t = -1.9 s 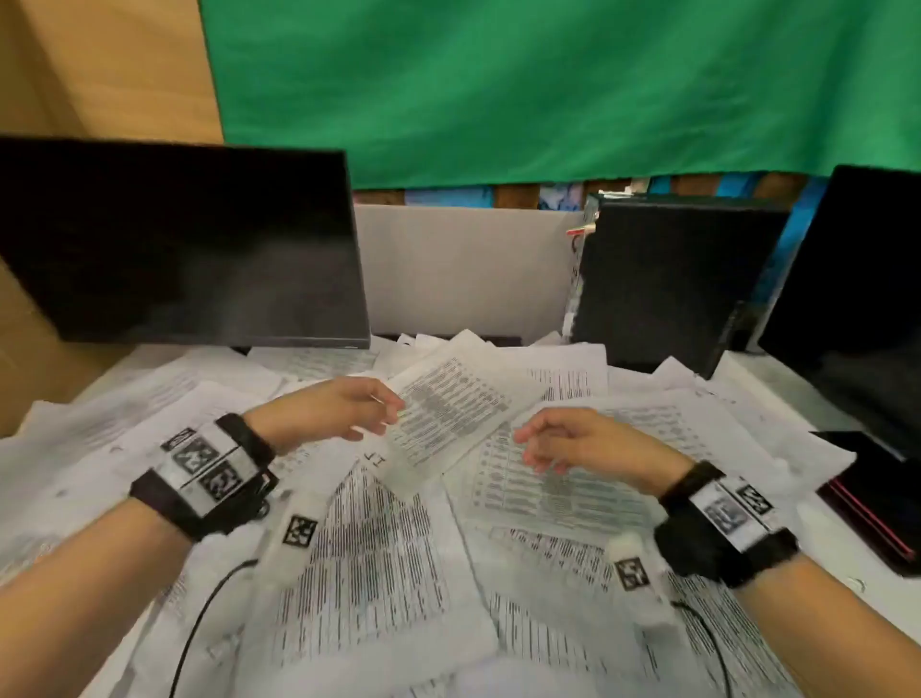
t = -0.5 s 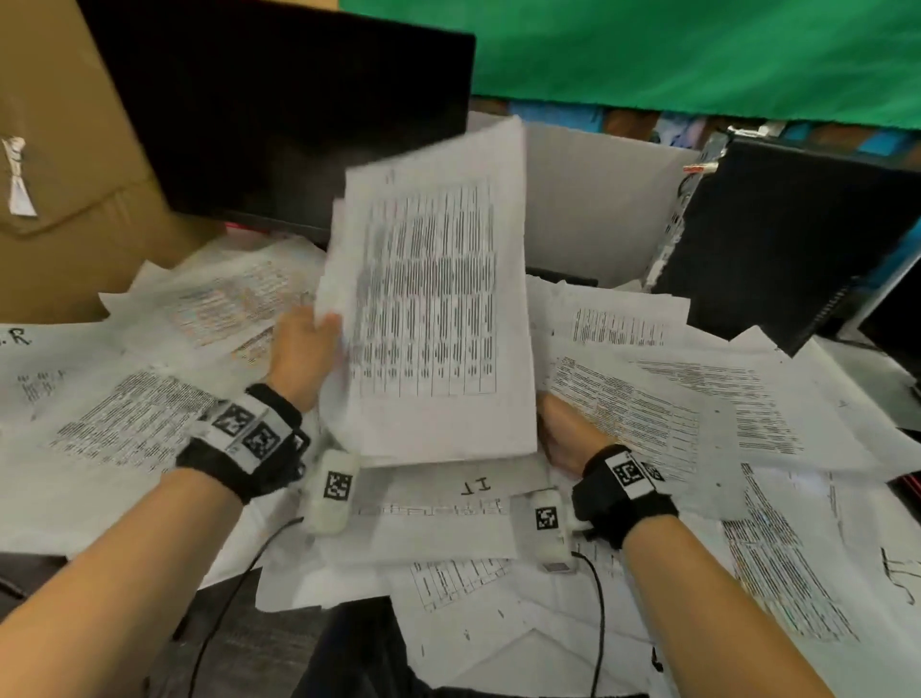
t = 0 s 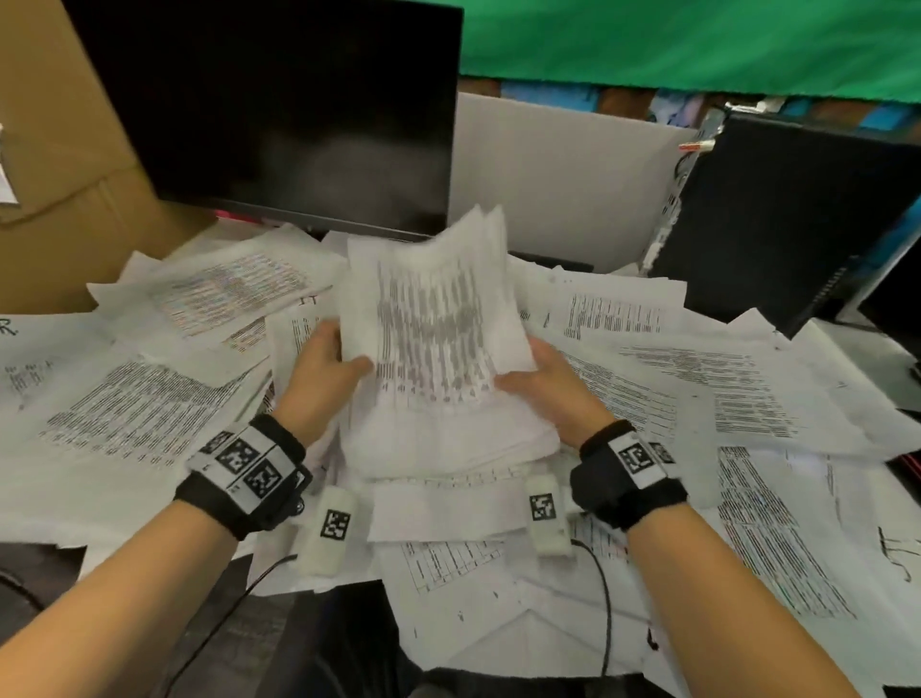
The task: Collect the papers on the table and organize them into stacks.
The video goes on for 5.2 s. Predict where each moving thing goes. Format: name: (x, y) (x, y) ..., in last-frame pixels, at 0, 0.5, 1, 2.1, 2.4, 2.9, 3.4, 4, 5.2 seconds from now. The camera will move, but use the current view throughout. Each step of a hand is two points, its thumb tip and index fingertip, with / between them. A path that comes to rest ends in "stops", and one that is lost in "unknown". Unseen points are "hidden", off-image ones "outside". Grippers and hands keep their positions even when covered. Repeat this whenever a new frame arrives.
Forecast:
stack of printed papers: (432, 345) (536, 227) (533, 363) (500, 389) (504, 386) (453, 326) (581, 437) (693, 315) (587, 302)
printed table sheet: (712, 389) (712, 389) (712, 389) (712, 389) (705, 391) (655, 391) (617, 421) (743, 327) (618, 307)
left hand: (369, 360)/(360, 329) (423, 266)/(414, 227) (439, 347)/(454, 344) (458, 353)/(442, 373) (441, 398)/(438, 373) (419, 378)/(423, 375) (527, 391)/(523, 391) (580, 311)/(590, 275) (520, 296)/(494, 312)
right hand: (497, 380)/(495, 340) (563, 313)/(580, 274) (635, 347)/(638, 352) (525, 439)/(526, 430) (689, 417)/(706, 420) (679, 435)/(675, 428) (719, 401)/(708, 425) (744, 348)/(750, 316) (638, 361)/(636, 358)

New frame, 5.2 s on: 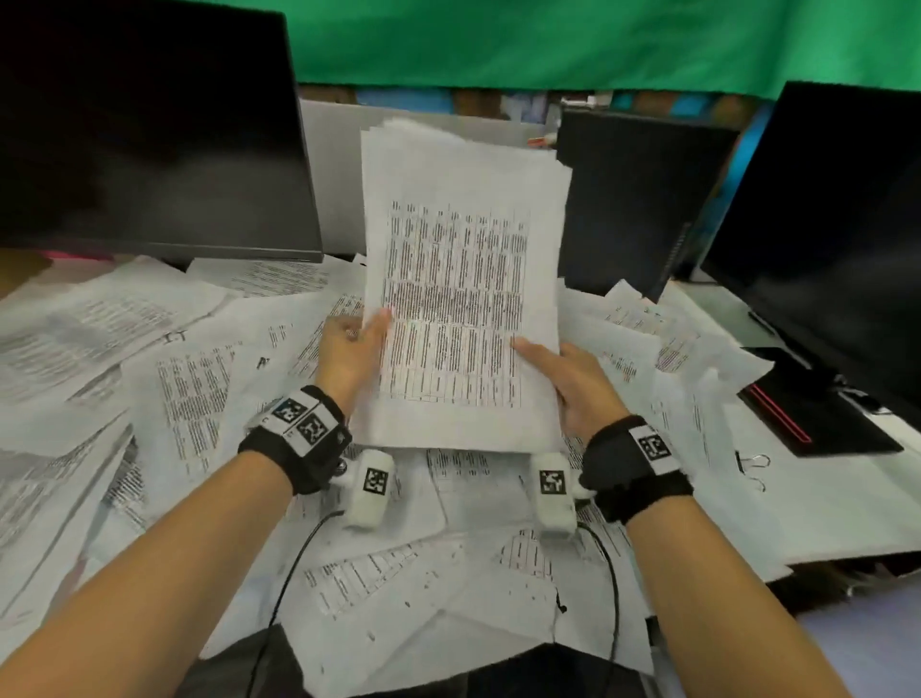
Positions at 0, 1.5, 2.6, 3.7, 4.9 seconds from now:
stack of printed papers: (458, 295) (408, 370) (411, 383) (438, 374) (420, 241)
printed table sheet: (458, 295) (406, 371) hidden hidden hidden
printed sheet marked ADMIN: (266, 381) (286, 457) (291, 272) (334, 340) (407, 235)
left hand: (390, 298)/(373, 318) (275, 398)/(236, 411) (229, 311)/(230, 304) (240, 311)/(254, 305) (354, 220)/(329, 178)
right hand: (512, 343)/(516, 340) (454, 398)/(468, 398) (463, 397)/(460, 400) (473, 392)/(468, 395) (478, 299)/(481, 263)

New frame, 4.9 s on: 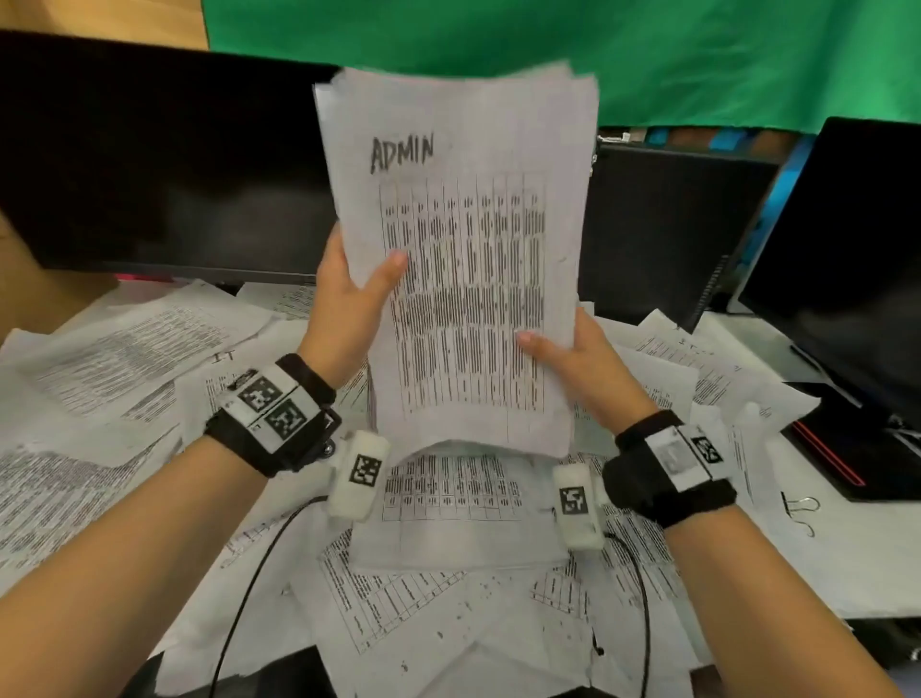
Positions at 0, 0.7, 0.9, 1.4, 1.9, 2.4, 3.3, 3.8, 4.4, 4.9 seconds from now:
stack of printed papers: (463, 273) (498, 328) (501, 297) (441, 404) (440, 407) (424, 406) (442, 409) stops
printed sheet marked ADMIN: (463, 273) (498, 328) (501, 297) (441, 404) (440, 407) hidden hidden hidden hidden hidden
printed table sheet: hidden hidden hidden (533, 370) (589, 238) (421, 403) (442, 405) hidden hidden hidden
printed table sheet: hidden hidden hidden hidden (532, 387) (532, 387) (562, 237) (435, 408) stops
printed table sheet: hidden hidden hidden hidden hidden hidden (546, 390) (546, 390) (541, 385) (667, 241)
left hand: (404, 253)/(382, 214) (454, 391)/(455, 367) (448, 363)/(438, 350) (404, 424)/(395, 420) (397, 421)/(390, 418) (361, 387)/(381, 409) (399, 424)/(389, 429) (382, 384)/(383, 416) (386, 427)/(384, 414) (389, 421)/(388, 422)
right hand: (518, 329)/(520, 294) (501, 380)/(514, 348) (510, 359)/(523, 342) (558, 375)/(597, 387) (638, 291)/(640, 298) (476, 424)/(478, 424) (623, 298)/(620, 303) (487, 422)/(496, 425) (575, 389)/(598, 403) (658, 311)/(660, 306)

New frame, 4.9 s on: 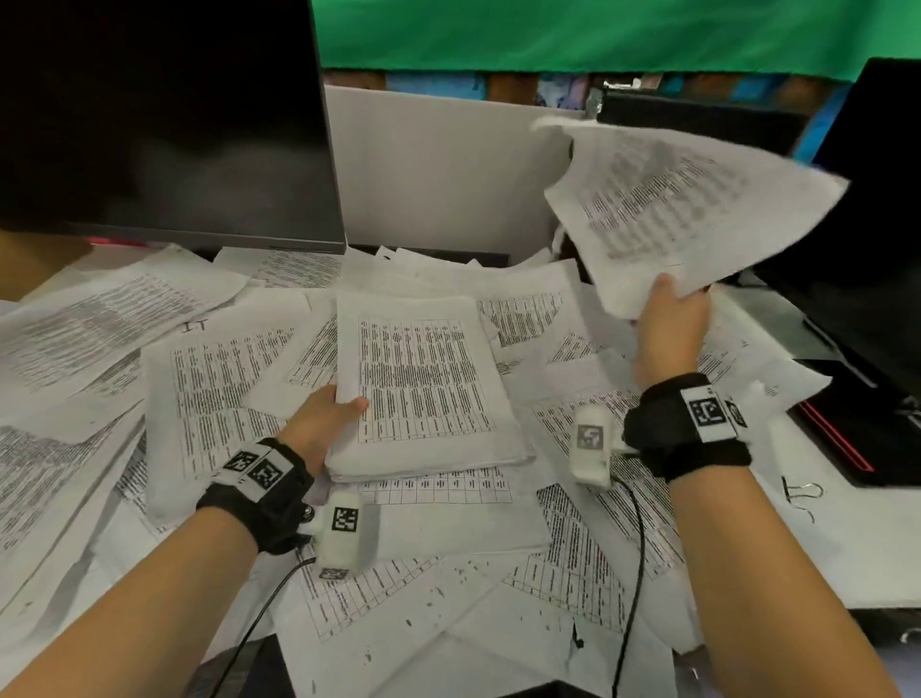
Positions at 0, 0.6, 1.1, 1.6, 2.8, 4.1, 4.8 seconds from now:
stack of printed papers: (420, 384) (457, 388) (441, 350) (414, 333) (490, 408) (490, 296) (512, 272)
printed table sheet: (673, 202) (459, 367) (445, 335) (414, 321) hidden hidden hidden
printed table sheet: (680, 474) (680, 474) (641, 455) (603, 390) (497, 387) hidden hidden
small bunch of printed sheets: (622, 371) (622, 371) (622, 371) (622, 371) (685, 234) (481, 300) (516, 282)
left hand: (368, 397)/(368, 398) (400, 365)/(415, 383) (402, 403)/(396, 382) (387, 395)/(395, 382) (423, 422)/(426, 406) (423, 205)/(382, 162) (444, 315)/(416, 305)
right hand: (660, 281)/(663, 276) (438, 454)/(444, 473) (684, 426)/(705, 418) (636, 398)/(684, 403) (718, 288)/(711, 290) (579, 229)/(581, 193) (531, 351)/(538, 335)

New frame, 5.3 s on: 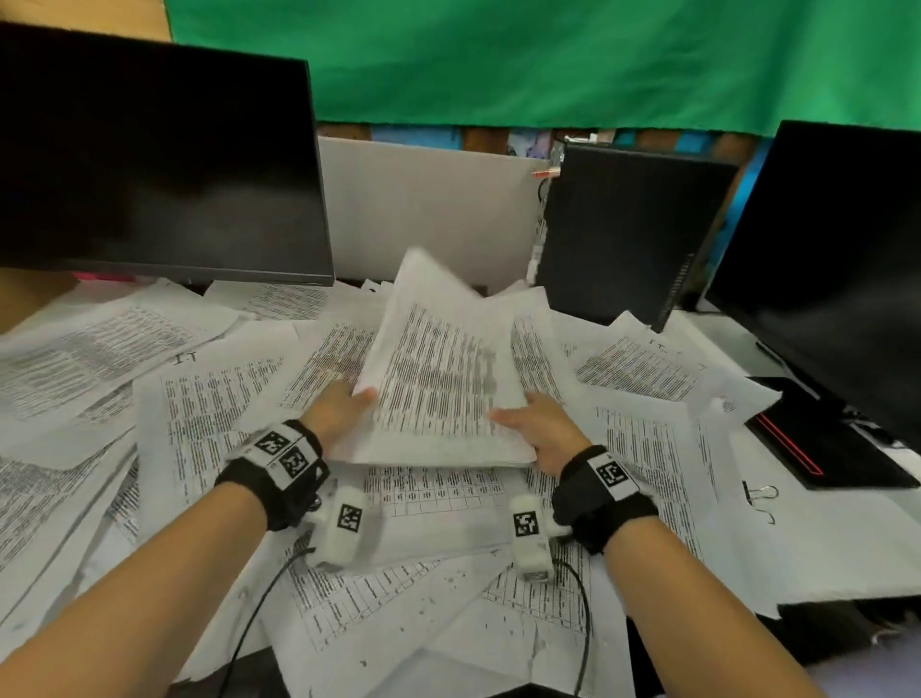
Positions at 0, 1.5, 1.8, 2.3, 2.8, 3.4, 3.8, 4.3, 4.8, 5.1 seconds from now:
stack of printed papers: (439, 374) (412, 395) (415, 391) (426, 441) (419, 397) (415, 394) (416, 409) (430, 395) stops
small bunch of printed sheets: (439, 374) (411, 394) (413, 390) hidden hidden hidden hidden hidden hidden hidden
printed sheet marked IT: (209, 425) (235, 341) (288, 204) (408, 348) (419, 391) (415, 390) (415, 408) hidden hidden hidden
printed table sheet: (324, 363) (324, 363) (324, 363) (324, 363) (324, 363) (325, 349) (388, 238) (427, 382) (418, 385) (414, 386)
printed table sheet: hidden hidden hidden (230, 376) (230, 376) (230, 376) (230, 376) (230, 376) (261, 400) (268, 372)
left hand: (378, 388)/(371, 402) (207, 322)/(206, 344) (257, 179)/(264, 184) (326, 363)/(336, 358) (345, 409)/(334, 382) (314, 365)/(303, 359) (331, 274)/(310, 269) (354, 423)/(336, 401) (212, 405)/(157, 401) (245, 388)/(244, 384)
right hand: (481, 407)/(501, 397) (461, 411)/(466, 414) (463, 409)/(465, 413) (488, 411)/(484, 416) (480, 385)/(495, 397) (464, 409)/(472, 413) (470, 404)/(471, 414) (468, 389)/(483, 392) (459, 400)/(472, 405) (462, 409)/(471, 408)

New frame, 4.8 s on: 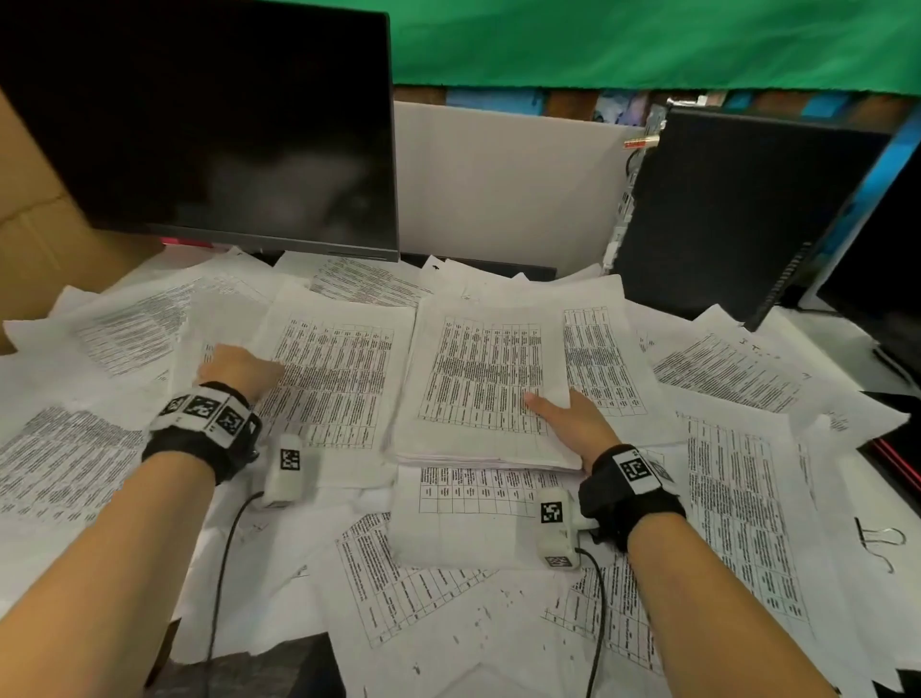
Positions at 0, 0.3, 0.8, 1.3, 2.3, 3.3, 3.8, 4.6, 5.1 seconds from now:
stack of printed papers: (486, 381) (484, 381) (492, 434) (496, 386) (486, 379) (488, 377) (521, 305) (535, 285) (528, 314)
printed table sheet: (328, 384) (340, 363) (473, 298) (495, 382) (481, 381) hidden hidden hidden hidden
printed table sheet: (216, 331) (216, 331) (216, 331) (216, 331) (380, 184) (491, 377) (529, 303) (547, 283) (538, 313)
left hand: (279, 377)/(229, 368) (310, 363)/(309, 358) (426, 279)/(416, 277) (471, 397)/(410, 342) (366, 168)/(357, 163) (424, 365)/(421, 351) (466, 205)/(436, 161) (505, 220)/(498, 178) (426, 221)/(424, 187)
right hand: (522, 392)/(535, 397) (525, 401)/(533, 400) (536, 403)/(542, 400) (528, 404)/(542, 398) (537, 402)/(538, 400) (541, 403)/(542, 389) (627, 222)/(641, 208) (611, 205)/(619, 167) (646, 252)/(665, 215)

